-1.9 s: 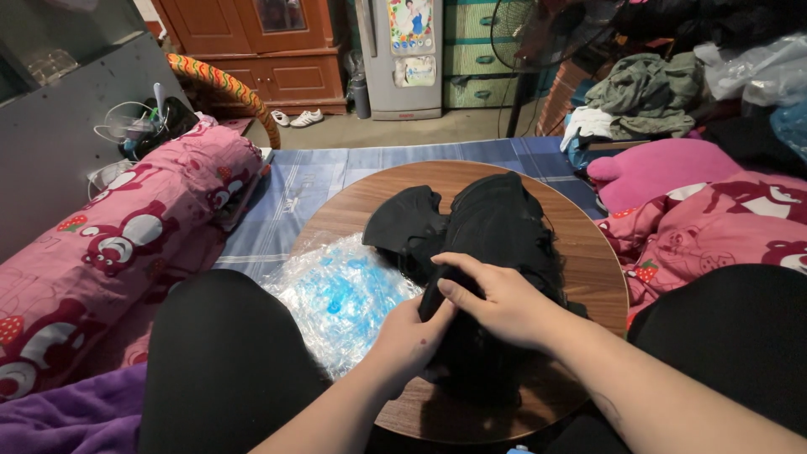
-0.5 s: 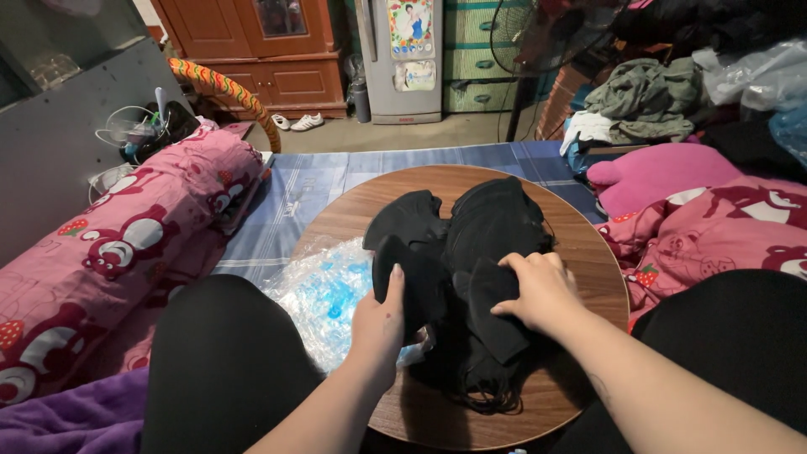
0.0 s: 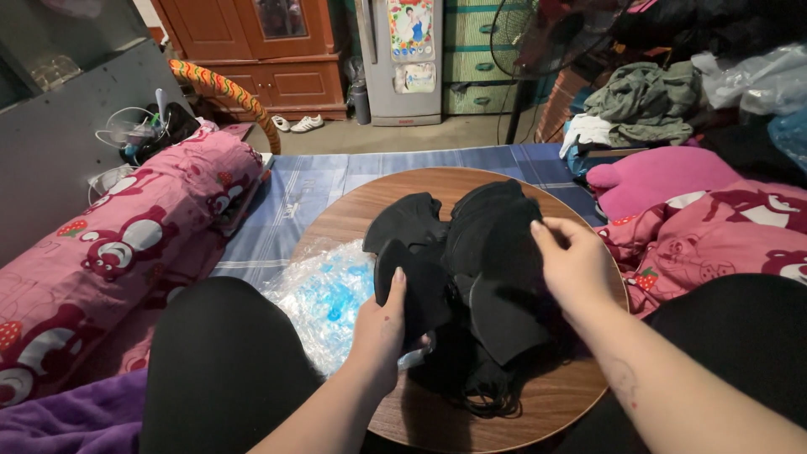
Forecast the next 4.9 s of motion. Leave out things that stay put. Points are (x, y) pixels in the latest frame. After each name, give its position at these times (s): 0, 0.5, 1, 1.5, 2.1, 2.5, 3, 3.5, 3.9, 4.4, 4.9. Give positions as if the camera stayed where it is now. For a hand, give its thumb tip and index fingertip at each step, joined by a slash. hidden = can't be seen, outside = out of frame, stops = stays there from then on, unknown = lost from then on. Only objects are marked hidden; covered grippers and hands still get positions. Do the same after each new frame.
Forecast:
stack of black face masks: (414, 288) (424, 318) (445, 310) (451, 302) (443, 291) (432, 280) (468, 293) (471, 297) (470, 303) (484, 299) (488, 298)
black face mask: (514, 250) (453, 299) (452, 303) (452, 302) hidden hidden hidden hidden hidden hidden hidden
clear plastic bag: (334, 304) (334, 304) (334, 304) (334, 304) (334, 304) (334, 304) (334, 304) (351, 300) (351, 303) (386, 318) (442, 332)
left hand: (400, 267)/(422, 294) (401, 259)/(451, 282) (407, 256)/(462, 301) (447, 287)/(454, 305) (433, 280)/(439, 291) (423, 271)/(429, 295) (401, 266)/(425, 295) (370, 359)/(355, 335) (340, 346)/(354, 345) (440, 327)/(448, 314) (490, 359)/(468, 367)
right hand: (534, 227)/(535, 222) (457, 268)/(457, 261) (459, 270)/(460, 266) (456, 272)/(457, 259) (464, 308)/(457, 264) (476, 303)/(479, 250) (468, 264)/(464, 271) (472, 270)/(465, 279) (467, 277)/(468, 292) (487, 263)/(473, 284) (483, 270)/(475, 296)

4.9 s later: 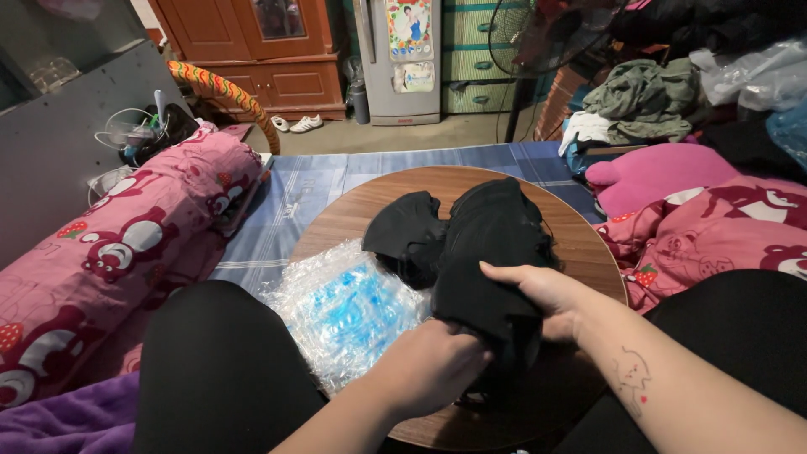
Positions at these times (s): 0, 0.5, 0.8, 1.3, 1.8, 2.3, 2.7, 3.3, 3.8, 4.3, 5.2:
stack of black face masks: (484, 296) (503, 254) (508, 252) (491, 272) (450, 284) (457, 316) (457, 315) (484, 318) (495, 318) (504, 311) (490, 291)
clear plastic bag: (435, 330) (428, 260) (435, 258) (441, 279) (411, 248) (423, 266) (426, 268) (436, 252) (450, 245) (454, 240) (466, 258)
left hand: (486, 358)/(465, 366) (449, 298)/(471, 348) (391, 256)/(423, 261) (370, 251)/(407, 251) (400, 261)/(411, 245) (427, 283)/(438, 275) (425, 280)/(437, 271) (445, 299)/(462, 274) (463, 312)/(483, 294) (460, 305)/(478, 293) (490, 322)/(508, 304)
right hand: (479, 269)/(472, 295) (515, 214)/(488, 224) (523, 211)/(497, 221) (501, 235)/(498, 247) (463, 300)/(446, 288) (463, 308)/(448, 298) (462, 307)/(450, 299) (466, 278)/(461, 291) (485, 259)/(479, 278) (499, 261)/(497, 264) (494, 252)/(491, 263)

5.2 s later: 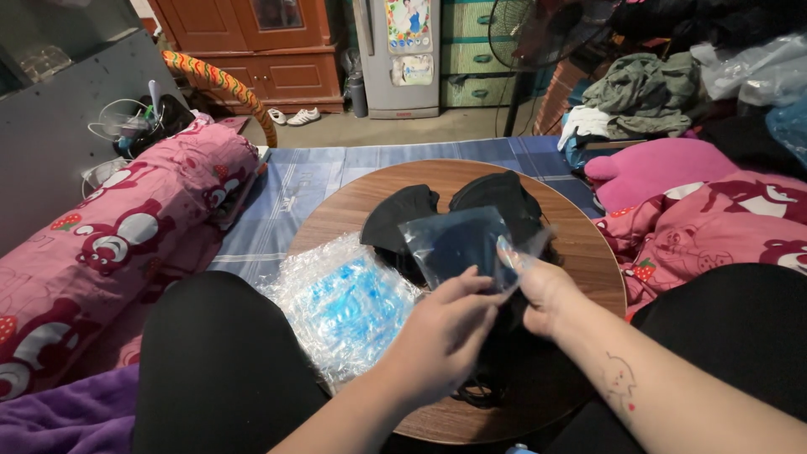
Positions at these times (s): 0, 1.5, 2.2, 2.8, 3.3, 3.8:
stack of black face masks: (489, 284) (470, 313) (431, 253) (473, 263) (481, 306) (456, 301)
clear plastic bag: (467, 250) (480, 313) (441, 251) (473, 268) (485, 300) (454, 291)
left hand: (490, 314)/(509, 296) (434, 285)/(424, 308) (391, 259)/(409, 265) (411, 256)/(426, 275) (447, 291)/(454, 303) (402, 251)/(422, 269)
right hand: (494, 245)/(490, 256) (464, 304)/(464, 286) (478, 304)/(470, 265) (522, 212)/(505, 227) (501, 225)/(486, 246) (476, 240)/(470, 261)

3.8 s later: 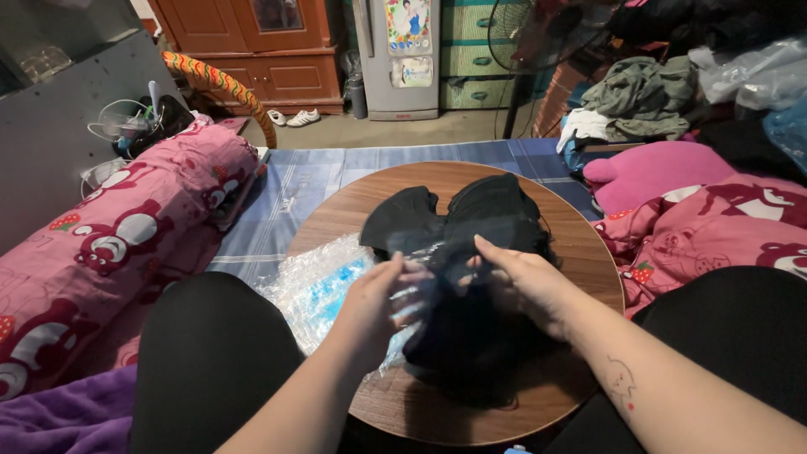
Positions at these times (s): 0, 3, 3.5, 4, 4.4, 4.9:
left hand: (403, 252)/(422, 271) (388, 282)/(406, 293) (390, 286)/(405, 297) (394, 289)/(410, 302) (404, 293)/(418, 307) (414, 295)/(423, 311)

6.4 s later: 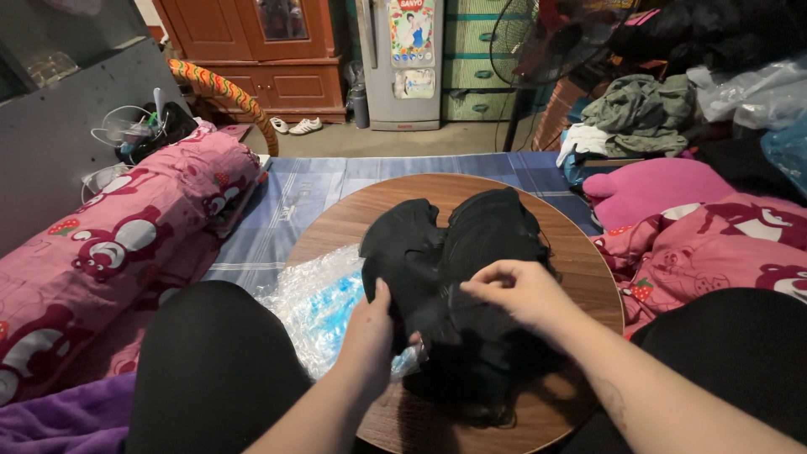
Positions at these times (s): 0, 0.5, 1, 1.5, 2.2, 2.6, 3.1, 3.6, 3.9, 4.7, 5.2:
black face mask: (403, 288) (410, 281) (418, 292) (420, 304) (440, 320) (440, 320) (440, 308) (411, 283) (396, 281) (407, 288) (415, 296)
black face mask: (492, 325) (492, 325) (513, 317) (477, 279) (453, 309) (453, 311) (445, 304) (411, 284) (396, 281) (407, 288) (415, 296)
black face mask: hidden hidden hidden hidden hidden hidden hidden (508, 329) (507, 321) (517, 313) (476, 284)
left hand: (388, 275)/(414, 282) (394, 271)/(420, 291) (400, 277)/(424, 299) (401, 269)/(443, 292) (444, 282)/(466, 299) (443, 284)/(463, 301) (429, 281)/(442, 300) (391, 270)/(408, 301) (373, 272)/(397, 283) (387, 274)/(410, 288) (409, 273)/(432, 282)
right hand: (463, 291)/(472, 291) (476, 337)/(470, 285) (516, 290)/(522, 269) (485, 250)/(491, 247) (450, 284)/(463, 287) (450, 287)/(463, 288) (448, 296)/(452, 291) (477, 288)/(481, 266) (489, 323)/(506, 273) (518, 276)/(530, 268) (487, 253)/(489, 249)

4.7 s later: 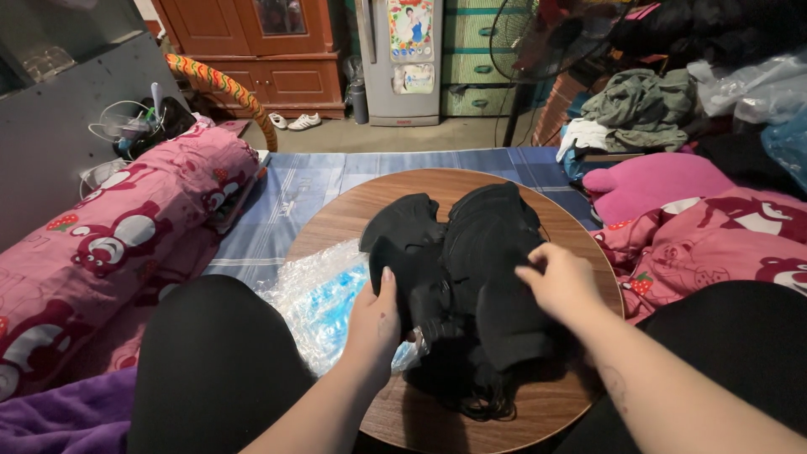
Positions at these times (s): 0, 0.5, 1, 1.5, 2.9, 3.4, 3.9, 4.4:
black face mask: (407, 284) (415, 292) (430, 319) (443, 311) (408, 282) (409, 283) (411, 288) (427, 314)
black face mask: (517, 309) (477, 280) (453, 300) (452, 302) (408, 282) (409, 283) (411, 288) hidden
black face mask: hidden hidden hidden hidden (515, 324) (512, 310) (497, 265) (455, 291)
left hand: (387, 270)/(410, 284) (409, 269)/(432, 278) (391, 258)/(462, 282) (444, 276)/(462, 295) (392, 268)/(409, 300) (389, 270)/(410, 298) (396, 272)/(420, 294) (404, 259)/(455, 276)
right hand: (518, 272)/(530, 264) (487, 248)/(489, 245) (457, 268)/(467, 274) (453, 274)/(466, 279) (482, 304)/(495, 271) (504, 306)/(520, 280) (520, 240)/(521, 238) (458, 272)/(463, 260)

